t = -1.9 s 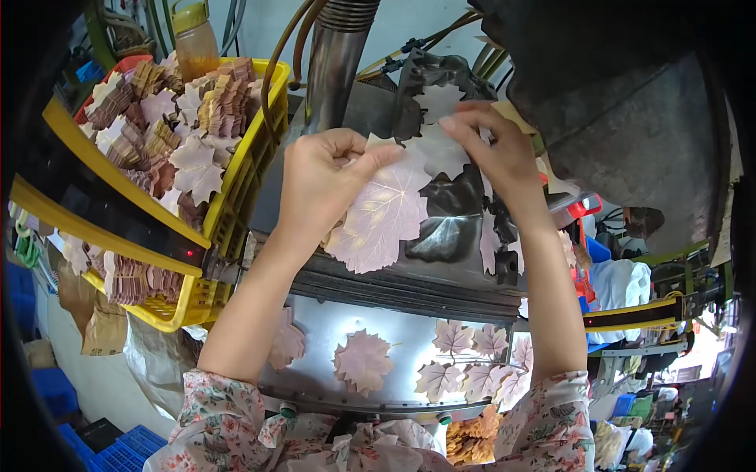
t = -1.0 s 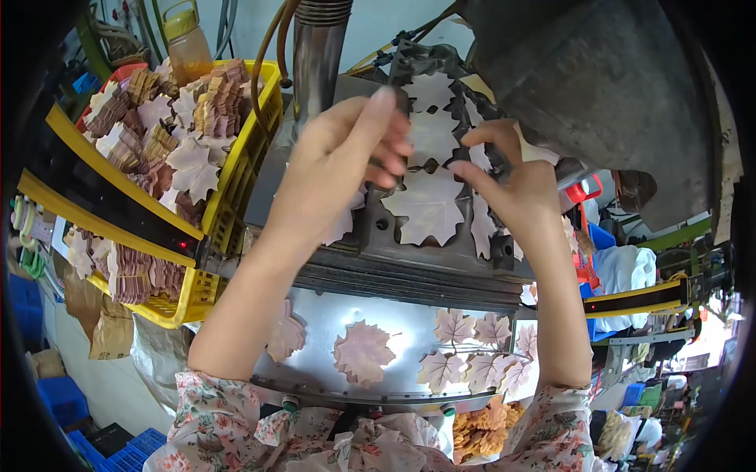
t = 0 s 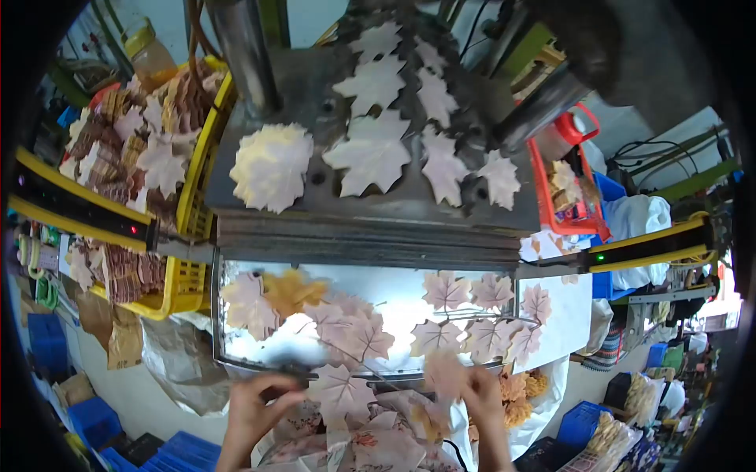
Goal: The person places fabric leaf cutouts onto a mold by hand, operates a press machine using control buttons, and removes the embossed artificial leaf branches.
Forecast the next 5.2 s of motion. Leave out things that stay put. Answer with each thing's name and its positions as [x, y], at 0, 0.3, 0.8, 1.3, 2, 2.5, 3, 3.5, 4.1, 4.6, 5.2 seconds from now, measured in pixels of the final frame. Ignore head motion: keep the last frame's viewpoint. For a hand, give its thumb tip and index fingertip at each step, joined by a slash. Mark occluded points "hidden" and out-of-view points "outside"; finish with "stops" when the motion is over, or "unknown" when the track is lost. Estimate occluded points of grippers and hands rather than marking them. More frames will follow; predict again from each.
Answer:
embossed pink leaf branch: [360, 348] [365, 344] [365, 344] [377, 352] [486, 318] [478, 318] stops
small pink leaf cutout: hidden hidden hidden hidden hidden hidden [360, 301] [420, 313] [383, 317] [428, 315] [443, 167]
small pink leaf cutout: hidden hidden hidden hidden hidden hidden hidden hidden [349, 313] [361, 329] [437, 92]
left hand: [292, 398]/[290, 385] [280, 386]/[270, 387] [280, 387]/[271, 389] [337, 355]/[341, 348] [450, 320]/[458, 306] [332, 313]/[325, 302] [346, 316]/[343, 306] [339, 311]/[327, 304] [333, 298]/[334, 290] [342, 317]/[341, 315] [434, 131]/[420, 130]
right hand: [448, 380]/[448, 381] [448, 389]/[448, 396] [449, 391]/[447, 396] [415, 389]/[418, 379] [536, 329]/[541, 316] [503, 343]/[510, 327] [360, 315]/[358, 299] [409, 328]/[408, 318] [401, 321]/[398, 309] [471, 319]/[454, 301] [450, 78]/[455, 65]

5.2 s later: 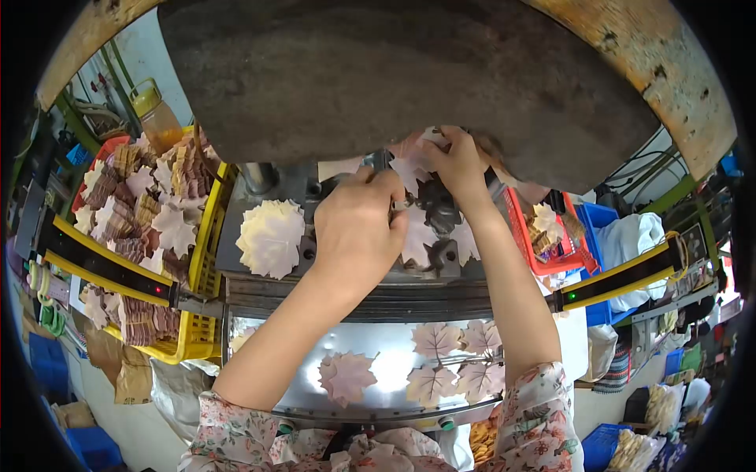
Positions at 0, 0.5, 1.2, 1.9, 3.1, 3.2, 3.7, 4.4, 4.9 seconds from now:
stack of large pink-yellow leaf cutouts: [272, 237] [274, 235] [305, 220] [297, 216] [290, 234] [284, 239] [278, 243] [258, 238] [258, 238]
medium pale leaf cutout: hidden hidden hidden hidden [366, 163] [348, 167] stops
left hand: [402, 207]/[390, 208] [272, 225]/[260, 206] [296, 183]/[294, 187] [305, 169]/[304, 173] [291, 183]/[288, 196] [288, 185]/[285, 198] [282, 190]/[269, 190] [335, 229]/[332, 225] [367, 159]/[368, 167]
right hand: [423, 145]/[428, 131] [431, 130]/[428, 111] [396, 154]/[400, 139] [369, 103]/[384, 94] [380, 137]/[393, 130] [352, 150]/[368, 147] [357, 193]/[376, 190] [394, 189]/[405, 162] [428, 91]/[416, 79]

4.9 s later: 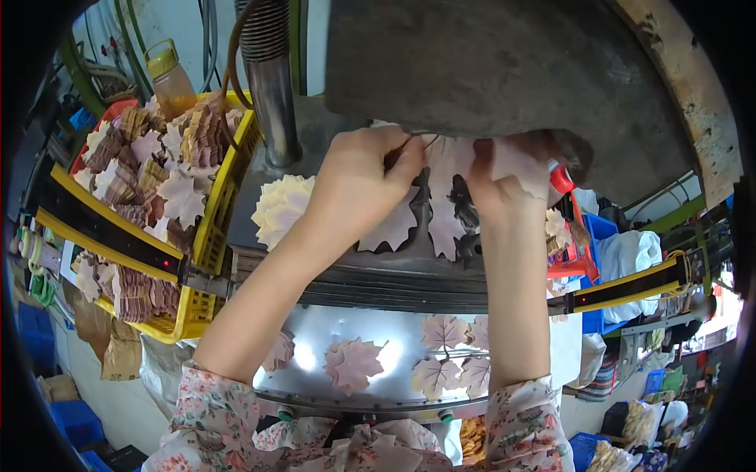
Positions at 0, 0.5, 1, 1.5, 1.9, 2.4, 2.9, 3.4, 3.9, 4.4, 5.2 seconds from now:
embossed pink leaf branch: [484, 159] [399, 356] [389, 363] [389, 363] [393, 370] [496, 362] [470, 373] stops
small pink leaf cutout: hidden hidden hidden hidden hidden hidden hidden [370, 361] [386, 375] [373, 337] [407, 354]
left hand: [415, 143]/[412, 152] [333, 381]/[342, 351] [281, 414]/[271, 414] [281, 414]/[271, 415] [370, 355]/[372, 342] [464, 369]/[465, 357] [350, 372]/[340, 363] [353, 374]/[344, 368] [349, 357]/[343, 349] [347, 347]/[343, 339] [339, 345]/[342, 338]
right hand: [491, 88]/[473, 73] [438, 398]/[428, 395] [439, 419]/[445, 427] [441, 420]/[445, 428] [418, 411]/[426, 409] [540, 366]/[543, 354] [501, 379]/[507, 366] [374, 370]/[377, 359] [396, 378]/[393, 370] [373, 342]/[373, 333] [423, 352]/[434, 325]

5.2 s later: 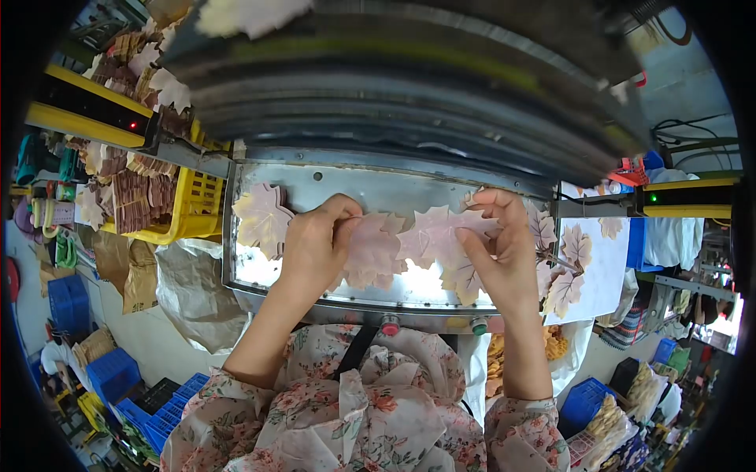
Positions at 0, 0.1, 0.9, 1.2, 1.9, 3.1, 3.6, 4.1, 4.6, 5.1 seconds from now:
stack of large pink-yellow leaf cutouts: [248, 9] [248, 9] [248, 9] [248, 9] [303, 58] [347, 39] [345, 17] [347, 14] [332, 35] [284, 56]
small pink leaf cutout: [439, 236] [451, 241] [490, 58] stops
small pink leaf cutout: [370, 244] [373, 248] outside [479, 2] stops
left hand: [354, 224]/[358, 214] [352, 222]/[356, 214] [478, 3]/outside outside [292, 41]/[285, 23] outside/[351, 12] outside outside outside [310, 3]/[291, 18]
right hand: [461, 235]/[476, 198] [471, 242]/[489, 202] outside outside [528, 59]/[522, 14] outside outside outside outside [433, 6]/[452, 7]

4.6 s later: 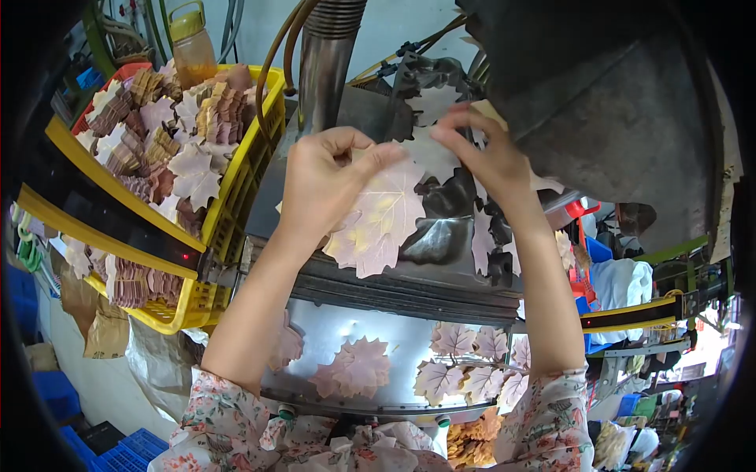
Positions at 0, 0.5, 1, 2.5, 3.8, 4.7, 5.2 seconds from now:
stack of large pink-yellow leaf cutouts: [376, 218] [333, 222] stops
embossed pink leaf branch: hidden hidden hidden [440, 323] [367, 404] [482, 364] [482, 365]
left hand: [394, 154]/[376, 169] [349, 155]/[328, 163] [400, 175]/[386, 174] [450, 295]/[478, 288] [286, 420]/[272, 423] [454, 372]/[457, 358] [353, 361]/[349, 355]
right hand: [441, 143]/[455, 142] [451, 193]/[464, 193] [463, 195]/[473, 180] [489, 390]/[473, 381] [473, 429]/[476, 426] [524, 376]/[534, 362] [414, 391]/[420, 379]

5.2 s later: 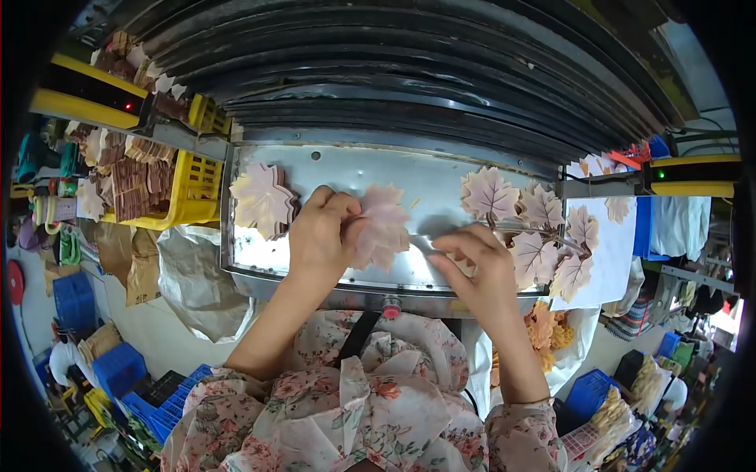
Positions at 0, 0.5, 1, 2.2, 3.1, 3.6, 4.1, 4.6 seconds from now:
stack of large pink-yellow leaf cutouts: [284, 41] [284, 41] [284, 41] [284, 41] [284, 41] [302, 44] [369, 22] [360, 1]
small pink leaf cutout: [380, 218] [405, 229] [410, 208] [458, 219] [491, 3] [481, 9] [479, 21] [479, 21]
small pink leaf cutout: hidden hidden hidden [373, 226] outside stops
left hand: [359, 222]/[352, 213] [357, 219]/[356, 202] [363, 203]/[364, 189] [350, 201]/[353, 187] outside [283, 35]/[272, 14] outside outside
right hand: [436, 259]/[444, 243] [416, 236]/[418, 221] [406, 214]/[410, 204] [474, 220]/[488, 192] outside [502, 48]/[515, 10] outside outside

